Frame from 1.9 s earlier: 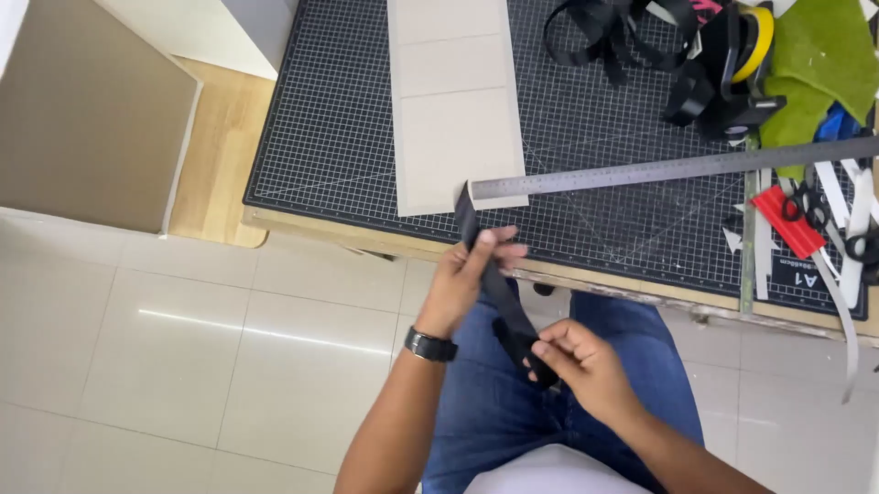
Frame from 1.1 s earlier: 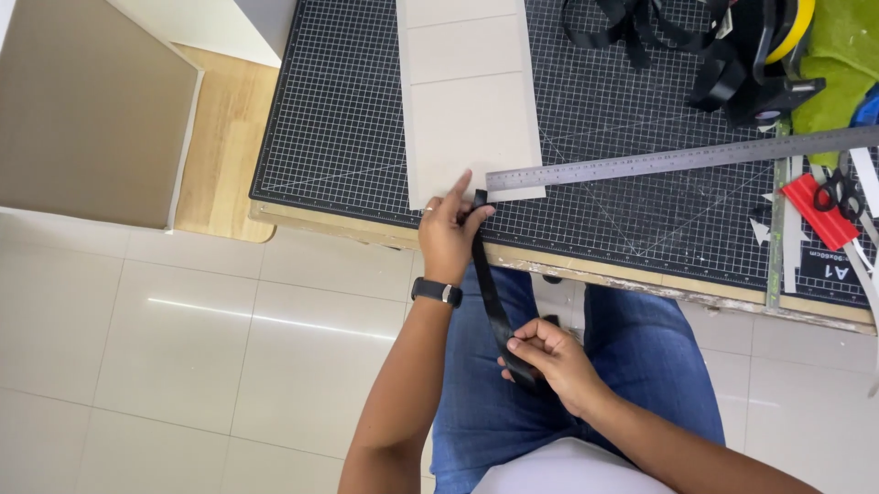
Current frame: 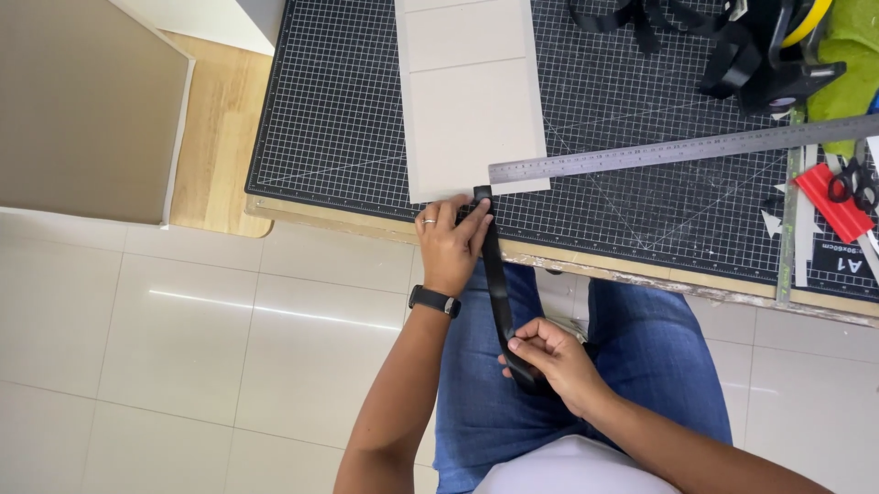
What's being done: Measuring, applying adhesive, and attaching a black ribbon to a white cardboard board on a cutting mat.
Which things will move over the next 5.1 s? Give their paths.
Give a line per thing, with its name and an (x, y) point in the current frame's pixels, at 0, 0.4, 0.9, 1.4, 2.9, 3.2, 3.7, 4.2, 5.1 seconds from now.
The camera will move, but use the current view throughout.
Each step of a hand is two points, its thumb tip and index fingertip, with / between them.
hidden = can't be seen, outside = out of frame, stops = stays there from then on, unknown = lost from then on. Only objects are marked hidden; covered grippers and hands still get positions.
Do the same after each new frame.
black ribbon strip: (500, 305) (496, 312) (493, 324) (499, 285) (497, 285) (494, 301) (492, 301) (488, 298) (488, 267)
long steel ruler: (702, 148) (702, 148) (702, 148) (702, 148) (702, 148) (702, 148) (702, 148) (702, 148) (682, 156)
left hand: (489, 217)/(488, 201) (501, 241)/(482, 210) (489, 251)/(480, 227) (477, 244)/(464, 233) (483, 213)/(483, 200) (483, 214)/(483, 197) (481, 213)/(484, 192) (479, 214)/(484, 190) (475, 218)/(478, 194)
right hand: (511, 343)/(514, 345) (504, 351)/(509, 352) (505, 260)/(507, 249) (486, 243)/(487, 248) (497, 305)/(509, 284) (506, 389)/(501, 373) (513, 413)/(517, 408) (520, 393)/(516, 389) (672, 174)/(667, 142)

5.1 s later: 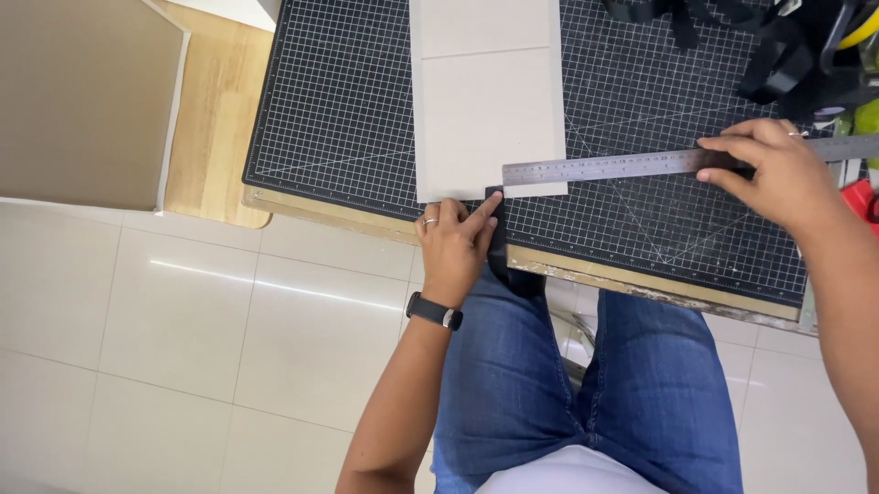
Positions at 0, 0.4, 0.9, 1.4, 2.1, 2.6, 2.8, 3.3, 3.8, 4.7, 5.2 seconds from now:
long steel ruler: (717, 159) (718, 159) (706, 143) (636, 171) (626, 171) (625, 170) (625, 171) (629, 169) (633, 172) stops
right hand: (706, 179)/(703, 144) (709, 177)/(704, 145) (724, 145)/(716, 131) (631, 176)/(613, 155) (618, 178)/(602, 157) stops

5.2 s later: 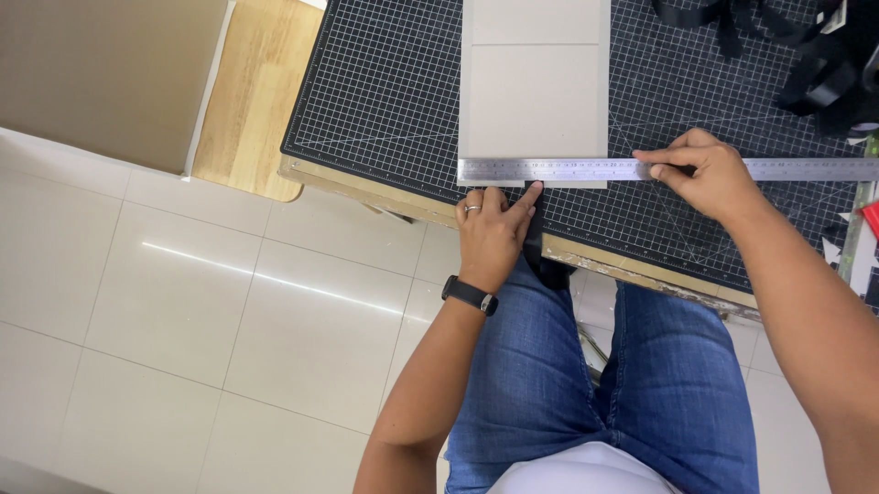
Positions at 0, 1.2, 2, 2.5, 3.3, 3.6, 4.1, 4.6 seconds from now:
long steel ruler: (676, 169) (675, 169) (752, 176) (759, 189) (765, 181) stops
right hand: (656, 174)/(641, 154) (654, 173)/(640, 153) (726, 176)/(729, 154) (727, 188)/(731, 167) (722, 181)/(726, 161) stops

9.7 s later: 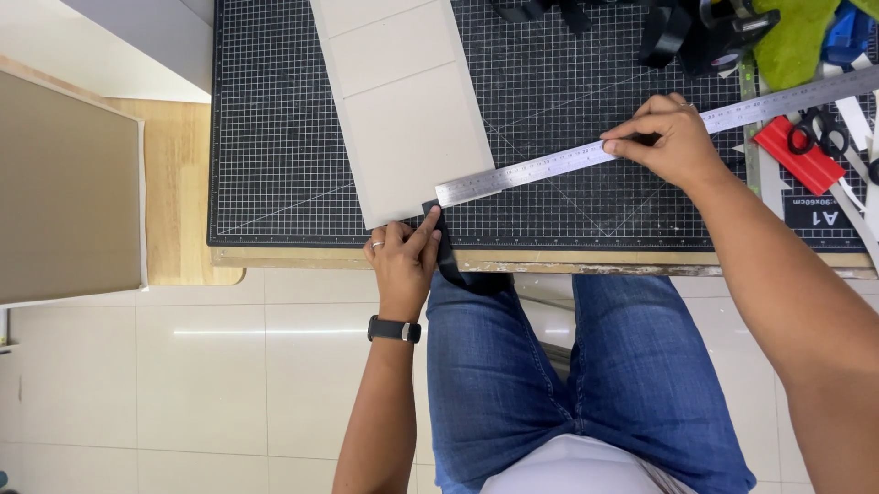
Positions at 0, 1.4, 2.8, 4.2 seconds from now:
long steel ruler: (650, 137) (650, 137) (644, 140) (553, 151)
right hand: (607, 147)/(608, 134) (608, 147)/(608, 134) (609, 151)/(606, 131) (522, 162)/(519, 145)

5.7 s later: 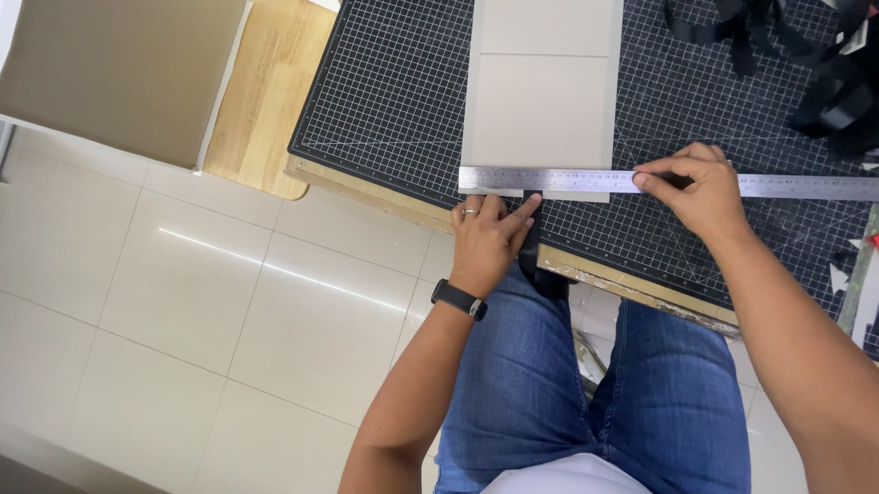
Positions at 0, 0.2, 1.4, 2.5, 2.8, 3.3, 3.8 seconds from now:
long steel ruler: (677, 182) (677, 182) (727, 181) (770, 193) (790, 195) (779, 192) (771, 191)
right hand: (638, 183)/(641, 165) (638, 182)/(640, 165) (689, 174)/(693, 158) (724, 189)/(732, 169) (726, 187)/(736, 171) (726, 191)/(737, 169) (721, 202)/(730, 174)

